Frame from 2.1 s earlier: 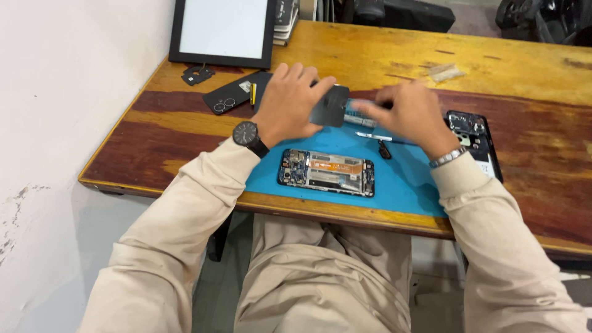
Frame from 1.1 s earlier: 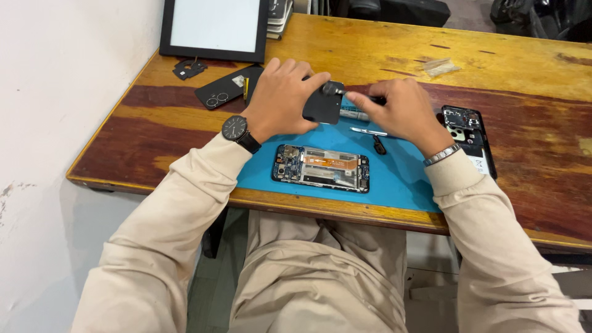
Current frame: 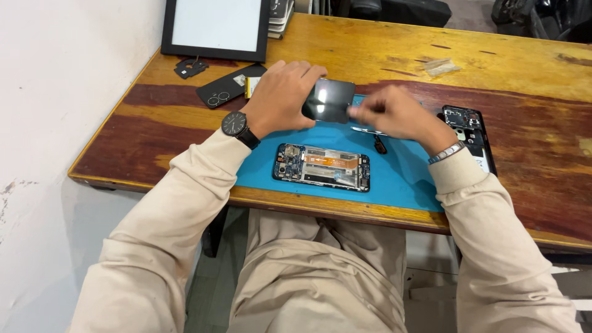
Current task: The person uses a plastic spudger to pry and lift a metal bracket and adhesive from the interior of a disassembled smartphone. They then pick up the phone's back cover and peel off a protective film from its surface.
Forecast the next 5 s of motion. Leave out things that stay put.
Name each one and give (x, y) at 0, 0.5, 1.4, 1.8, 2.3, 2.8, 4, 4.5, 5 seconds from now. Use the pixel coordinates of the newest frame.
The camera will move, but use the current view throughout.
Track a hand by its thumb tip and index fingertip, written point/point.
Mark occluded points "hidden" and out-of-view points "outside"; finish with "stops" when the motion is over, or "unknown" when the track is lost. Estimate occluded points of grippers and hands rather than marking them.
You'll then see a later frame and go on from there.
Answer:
black long-handled cleaning brush: (359, 111) (351, 104) (342, 123) (341, 121) (356, 96) (347, 122) (349, 111) (348, 121) (355, 112)
right hand: (352, 112)/(364, 121) (350, 108)/(377, 120) (344, 121)/(366, 131) (342, 119)/(350, 136) (355, 102)/(370, 111) (350, 122)/(373, 128) (357, 117)/(380, 123) (357, 123)/(382, 130) (362, 113)/(389, 122)

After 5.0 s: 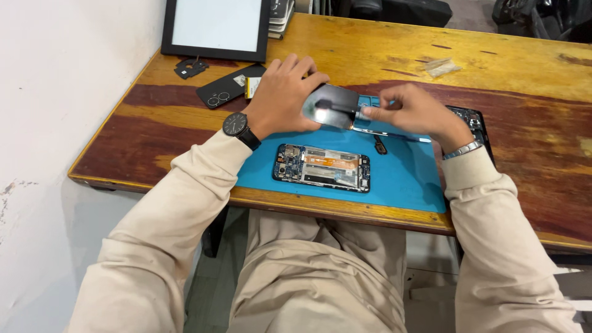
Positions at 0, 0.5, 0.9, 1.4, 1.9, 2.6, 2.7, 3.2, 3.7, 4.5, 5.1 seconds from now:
glossy black phone panel: (327, 105) (328, 114) (331, 119) (329, 106) (326, 100) (323, 100) (325, 100) (326, 108) (324, 120) (325, 117) (323, 105)
black long-handled cleaning brush: (356, 111) (344, 103) (342, 106) (350, 108) (356, 106) (359, 95) (354, 114) (367, 115) (370, 110) (374, 130) (376, 97)
left hand: (316, 119)/(322, 82) (322, 129)/(335, 75) (326, 130)/(337, 84) (321, 122)/(326, 85) (318, 120)/(321, 80) (317, 115)/(316, 78) (317, 118)/(320, 79) (319, 125)/(326, 85) (314, 132)/(328, 97) (315, 128)/(327, 95) (313, 122)/(323, 81)
right hand: (363, 113)/(390, 121) (349, 106)/(376, 115) (336, 109)/(360, 114) (339, 111)/(361, 113) (358, 99)/(352, 103) (370, 97)/(379, 111) (358, 110)/(367, 125) (375, 111)/(387, 122) (377, 108)/(389, 116) (386, 125)/(396, 131) (390, 95)/(401, 108)

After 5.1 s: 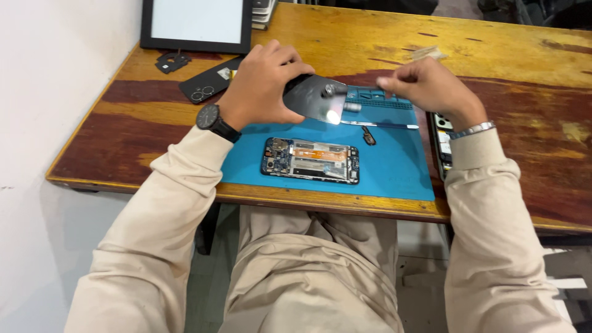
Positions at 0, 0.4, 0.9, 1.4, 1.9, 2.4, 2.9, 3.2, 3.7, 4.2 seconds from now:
glossy black phone panel: (311, 98) (311, 100) (311, 100) (314, 100) (315, 105) (314, 108) (315, 115) stops
black long-handled cleaning brush: (364, 89) (362, 90) (371, 98) (368, 100) (352, 110) (365, 103) (349, 101) (352, 92) (345, 110) (349, 89)
left hand: (301, 116)/(309, 73) (302, 116)/(309, 75) (305, 117)/(311, 77) (306, 119)/(314, 77) (305, 121)/(316, 82) (307, 122)/(319, 83) (303, 127)/(319, 90) (304, 127)/(318, 91) (308, 129)/(335, 75) (306, 130)/(331, 77)
right hand: (379, 86)/(390, 99) (378, 88)/(386, 99) (386, 94)/(392, 105) (381, 95)/(395, 109) (363, 103)/(376, 113) (376, 97)/(388, 106) (363, 95)/(380, 107) (367, 87)/(378, 95) (355, 104)/(369, 109) (363, 85)/(374, 92)

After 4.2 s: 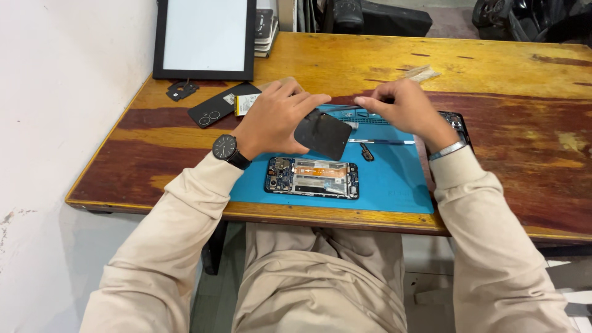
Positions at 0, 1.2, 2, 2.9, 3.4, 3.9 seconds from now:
glossy black phone panel: (318, 132) (322, 135) (327, 116) (326, 128) (327, 133) (329, 135)
black long-handled cleaning brush: (347, 108) (337, 121) (354, 102) (346, 109) (336, 122) (343, 109)
left hand: (307, 149)/(328, 99) (310, 147)/(328, 102) (304, 131)/(307, 95) (303, 143)/(310, 108) stops
right hand: (359, 104)/(371, 110) (335, 119)/(343, 120) (366, 101)/(376, 103) (352, 109)/(368, 111) (341, 121)/(361, 123) (348, 106)/(365, 106)

